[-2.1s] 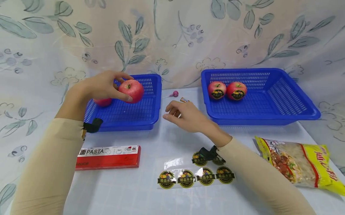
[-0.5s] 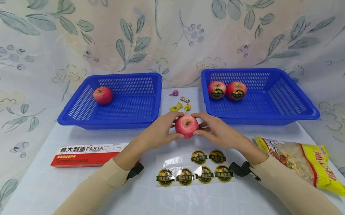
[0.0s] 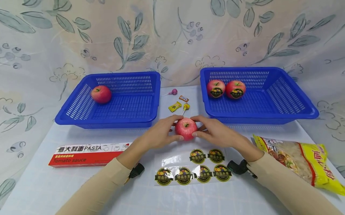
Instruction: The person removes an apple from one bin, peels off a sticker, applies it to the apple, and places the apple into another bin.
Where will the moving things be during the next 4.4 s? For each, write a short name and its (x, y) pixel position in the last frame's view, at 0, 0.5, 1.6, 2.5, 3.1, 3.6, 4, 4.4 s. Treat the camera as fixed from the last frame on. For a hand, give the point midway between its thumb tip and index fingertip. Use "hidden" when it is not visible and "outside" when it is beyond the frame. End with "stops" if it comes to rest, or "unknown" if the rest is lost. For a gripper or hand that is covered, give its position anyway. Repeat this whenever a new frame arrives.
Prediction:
round black and gold sticker: (197, 156) (197, 156) (194, 161) (188, 146) (187, 138) (186, 137) stops
clear sticker backing sheet: (192, 168) (192, 168) (188, 171) (185, 172) stops
left hand: (184, 128) (179, 152) (183, 162) (184, 147) (182, 140) (181, 136) (180, 137) (179, 140)
right hand: (192, 128) (203, 139) (198, 158) (195, 143) (194, 136) (191, 132) (188, 130) (185, 130)

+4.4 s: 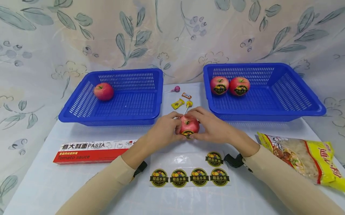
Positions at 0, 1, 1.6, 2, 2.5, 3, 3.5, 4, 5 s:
red apple: (189, 126) (204, 129) (245, 91) (259, 75) (264, 82) (263, 88) stops
round black and gold sticker: (188, 134) (204, 137) (247, 98) (261, 79) (265, 86) (263, 92) stops
left hand: (182, 137) (188, 129) (216, 108) (219, 107) (218, 108) (217, 107) (190, 101) (153, 86) (106, 77)
right hand: (188, 128) (205, 129) (246, 91) (261, 73) (267, 79) (267, 85) (252, 70) (211, 89) (160, 118)

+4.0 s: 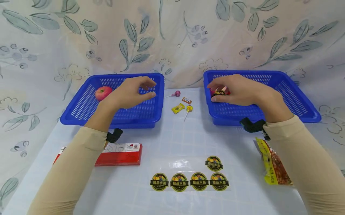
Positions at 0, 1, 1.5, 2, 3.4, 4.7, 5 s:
red apple: (103, 94) (103, 94) (107, 97) (111, 100) (182, 116) (191, 130) (191, 130)
left hand: (155, 90) (109, 81) unknown
right hand: (212, 95) (162, 122) (159, 124) (159, 122) (191, 118) (212, 149) (217, 159)

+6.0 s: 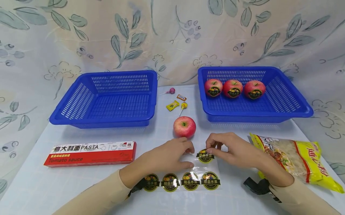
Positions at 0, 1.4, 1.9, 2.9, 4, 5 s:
red apple: (184, 128) (185, 128) (186, 127) (190, 128) (228, 88) hidden
round black and gold sticker: (205, 156) (185, 136) (186, 135) (189, 136) (230, 94) hidden
left hand: (194, 162) (179, 136) (180, 136) (179, 130) (209, 108) unknown
right hand: (209, 153) (190, 131) (188, 129) (192, 129) (230, 87) unknown

